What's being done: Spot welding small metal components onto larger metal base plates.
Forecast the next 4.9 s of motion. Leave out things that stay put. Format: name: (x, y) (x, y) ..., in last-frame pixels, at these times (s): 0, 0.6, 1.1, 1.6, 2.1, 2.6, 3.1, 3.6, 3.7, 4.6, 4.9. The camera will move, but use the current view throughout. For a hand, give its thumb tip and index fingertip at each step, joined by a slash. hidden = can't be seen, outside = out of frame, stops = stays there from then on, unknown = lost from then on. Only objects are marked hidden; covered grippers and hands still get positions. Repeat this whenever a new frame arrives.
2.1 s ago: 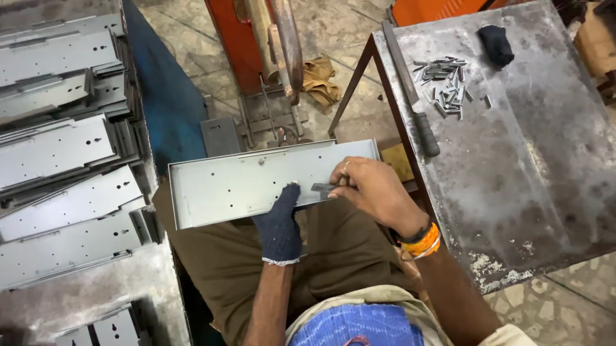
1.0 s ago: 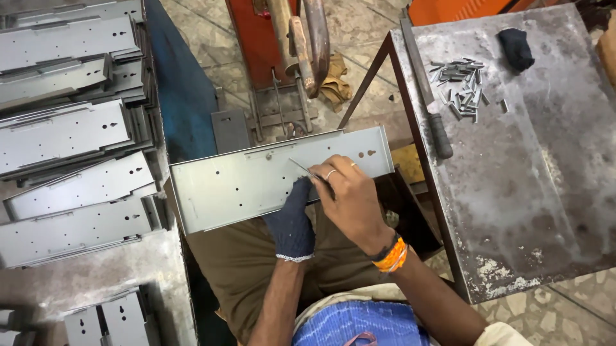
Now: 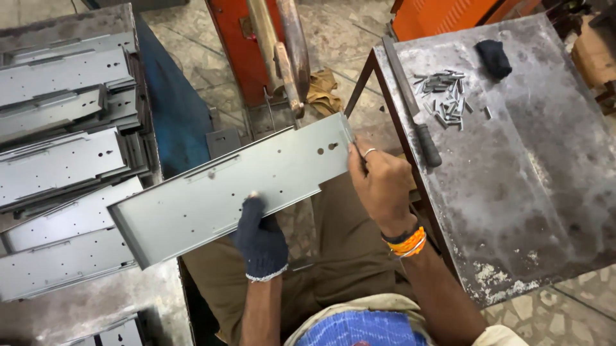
grey perforated metal base plate: (234, 190) (174, 186) (174, 193) (166, 167) (171, 169) (142, 316) (136, 328) stops
grey perforated metal base plate: (65, 262) (65, 262) (65, 262) (65, 262) (65, 262) (65, 262) (65, 262) (65, 262) outside (169, 200) (319, 142)
flat metal strip tool: (358, 149) (315, 139) (312, 147) (312, 134) (310, 131) (218, 227) (191, 255) (205, 232) (206, 227) (332, 157) (438, 128)
small metal channel piece: (346, 131) (304, 123) (302, 132) (303, 125) hidden hidden hidden hidden hidden hidden hidden
left hand: (265, 211)/(262, 194) (253, 194)/(251, 176) (248, 202)/(250, 181) (238, 180)/(241, 157) (240, 188)/(242, 158) (182, 267)/(179, 263) (173, 316)/(186, 318) (100, 259)/(91, 277) (98, 262)/(100, 271) (197, 209)/(195, 202) (294, 185)/(296, 167)
right hand: (353, 147)/(356, 137) (306, 135)/(312, 132) (302, 143)/(313, 143) (308, 139)/(311, 120) (308, 140)/(311, 119) (232, 234)/(248, 230) (204, 261)/(214, 253) (219, 237)/(227, 235) (221, 233)/(227, 232) (341, 168)/(337, 166) (432, 141)/(440, 132)

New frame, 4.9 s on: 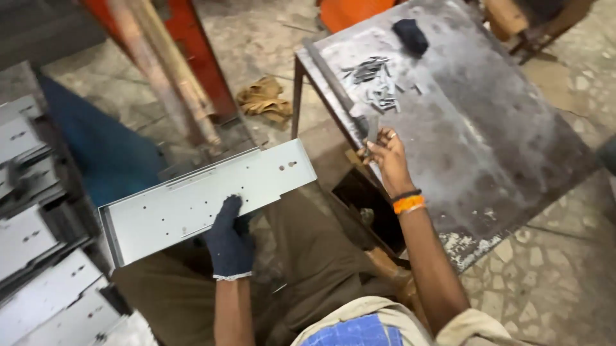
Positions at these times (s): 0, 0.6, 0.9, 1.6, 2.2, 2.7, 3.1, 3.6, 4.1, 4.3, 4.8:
grey perforated metal base plate: (208, 202) (255, 186) (243, 191) (211, 234) (206, 254) (194, 256) (202, 253) (190, 258) (208, 254) stops
flat metal strip tool: (372, 130) (393, 115) (385, 125) (263, 187) (251, 218) (251, 187) (266, 209) (261, 206) (243, 199) (256, 189) (242, 213)
small metal channel piece: hidden hidden hidden (268, 202) (260, 224) (272, 209) (270, 212) (264, 213) (262, 208) (259, 207) (247, 208)
left hand: (241, 219)/(239, 201) (265, 219)/(267, 197) (261, 214)/(264, 195) (256, 236)/(263, 214) (255, 230)/(254, 218) (255, 240)/(262, 222) (253, 252)/(261, 222) (248, 242)/(251, 220) (262, 232)/(258, 221) (257, 231)/(255, 221) (263, 230)/(263, 218)
right hand: (370, 143)/(376, 133) (387, 118)/(397, 115) (367, 130)/(365, 135) (278, 190)/(276, 182) (271, 218)/(267, 211) (261, 199)/(271, 192) (279, 211)/(286, 210) (275, 207)/(283, 206) (259, 201)/(265, 195) (270, 195)/(278, 193) (253, 220)/(257, 217)

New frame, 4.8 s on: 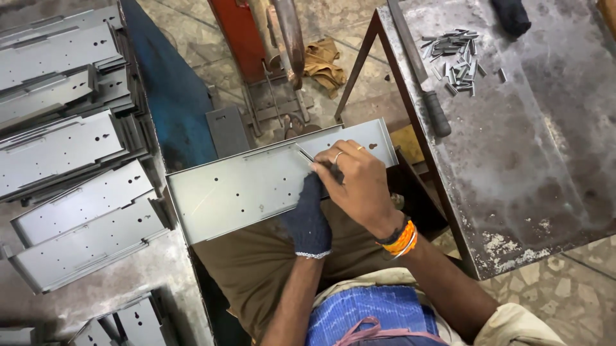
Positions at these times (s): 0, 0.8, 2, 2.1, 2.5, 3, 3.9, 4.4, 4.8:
grey perforated metal base plate: (281, 181) (248, 185) (143, 178) (139, 181) (142, 180) (132, 160) (95, 237) outside outside
flat metal strip tool: (306, 156) (368, 129) (306, 124) (305, 125) (297, 118) (296, 120) (231, 218) (202, 261) (211, 252)
small metal channel piece: (299, 159) (360, 118) (294, 106) (293, 108) (290, 113) hidden hidden hidden hidden
left hand: (312, 183)/(313, 171) (287, 209)/(285, 181) (243, 178)/(242, 159) (241, 177)/(241, 160) (238, 181)/(240, 160) (228, 155)/(226, 139) (205, 198)/(200, 188) outside/(149, 336) outside/(155, 334)
right hand: (315, 165)/(320, 162) (368, 133)/(379, 122) (296, 120)/(307, 121) (296, 123)/(303, 119) (292, 128)/(302, 119) (294, 127)/(293, 105) (249, 157)/(263, 156) (215, 264)/(228, 254) (223, 255)/(232, 246)

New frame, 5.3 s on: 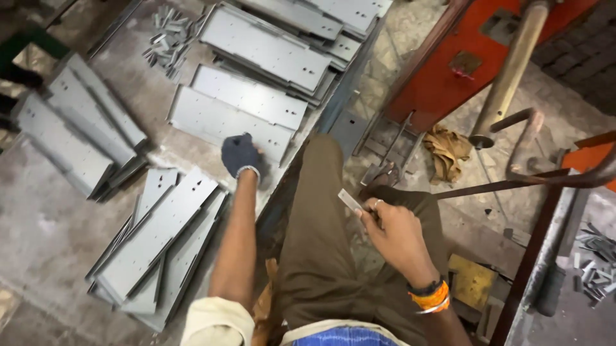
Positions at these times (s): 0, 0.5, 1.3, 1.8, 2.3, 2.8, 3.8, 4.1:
grey perforated metal base plate: (231, 125) (249, 104) (438, 194) outside outside outside outside outside
flat metal strip tool: (350, 202) (375, 198) (407, 183) (406, 195) (589, 282) (565, 271) (603, 304) (507, 246)
left hand: (248, 135)/(246, 142) (241, 102)/(237, 116) (352, 180)/(366, 172) (375, 146)/(420, 145) (437, 201)/(438, 181) (456, 220)/(450, 195) (460, 227)/(453, 196) (471, 225)/(462, 206)
right hand: (360, 213)/(366, 212) (385, 208)/(388, 212) (410, 198)/(399, 197) (414, 213)/(405, 207) (567, 275)/(571, 277) (562, 274)/(565, 275) (588, 283)/(586, 287) (509, 241)/(515, 241)

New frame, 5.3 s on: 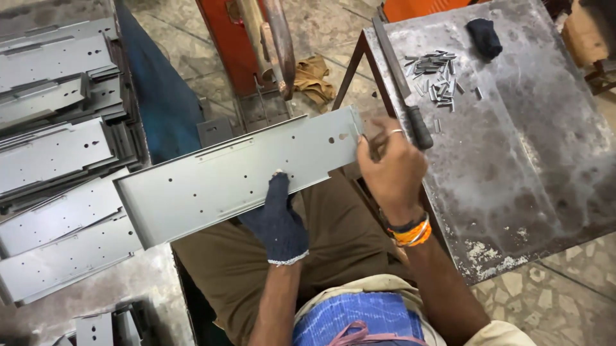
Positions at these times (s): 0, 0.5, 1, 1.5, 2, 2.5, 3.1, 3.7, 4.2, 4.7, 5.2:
grey perforated metal base plate: (241, 178) (198, 180) (146, 181) (135, 190) (132, 158) (150, 163) (72, 330) outside stops
grey perforated metal base plate: (69, 259) (69, 259) (69, 259) (69, 259) (69, 259) (69, 259) (69, 259) (69, 259) (69, 259) (50, 249) (73, 200)
flat metal strip tool: (364, 140) (341, 138) (300, 121) (296, 135) (299, 122) (248, 159) (197, 196) (175, 251) (176, 249) (186, 218) (211, 175)
small metal channel piece: (355, 123) (329, 113) (290, 107) (285, 121) (292, 115) hidden hidden hidden hidden hidden hidden
left hand: (281, 179)/(262, 172) (259, 200)/(263, 180) (228, 186)/(226, 173) (222, 188)/(218, 180) (220, 168)/(220, 154) (230, 175)/(231, 159) (161, 265)/(148, 266) (169, 317)/(172, 313) (95, 227)/(93, 241) (57, 236)/(54, 252) (116, 223)/(135, 207)
right hand: (363, 139)/(380, 125) (334, 131)/(338, 119) (293, 122)/(299, 117) (286, 135)/(298, 136) (292, 129)/(297, 111) (298, 139)/(301, 126) (211, 211)/(228, 208) (192, 235)/(190, 233) (197, 243)/(201, 240) (206, 215)/(215, 213) (228, 186)/(221, 174)

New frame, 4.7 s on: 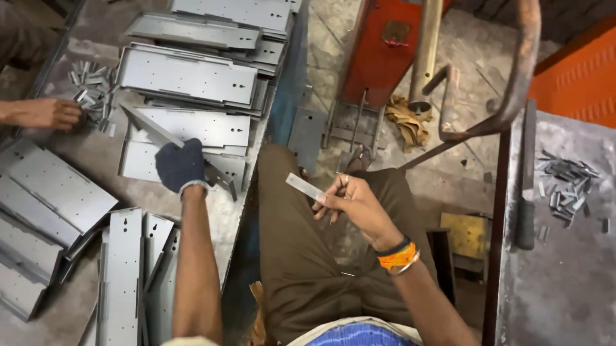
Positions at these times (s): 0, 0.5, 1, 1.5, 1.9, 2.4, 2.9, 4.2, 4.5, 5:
grey perforated metal base plate: (178, 151) (247, 130) (334, 161) (357, 170) (387, 181) (429, 190) (404, 195) (386, 193) (371, 192) (369, 189)
flat metal strip tool: (306, 188) (347, 164) (418, 193) (574, 244) (537, 231) (460, 204) (481, 214) (429, 206) (430, 202) (486, 201)
small metal channel piece: (543, 233) (543, 233) (543, 233) (543, 233) (495, 226) (441, 219) (393, 213) hidden hidden (441, 177)
left hand: (189, 143)/(179, 155) (253, 162)/(273, 157) (311, 165)/(319, 160) (321, 172)/(326, 168) (359, 190)/(360, 184) (404, 215)/(416, 206) (389, 214)/(401, 206) (393, 212)/(394, 204) (381, 213)/(386, 202) (365, 221)/(385, 202)
right hand: (325, 196)/(331, 197) (358, 182)/(353, 167) (423, 209)/(423, 203) (556, 245)/(564, 241) (551, 225)/(559, 231) (470, 210)/(463, 198) (492, 219)/(492, 221) (435, 217)/(437, 214) (438, 210)/(442, 206) (483, 200)/(494, 188)

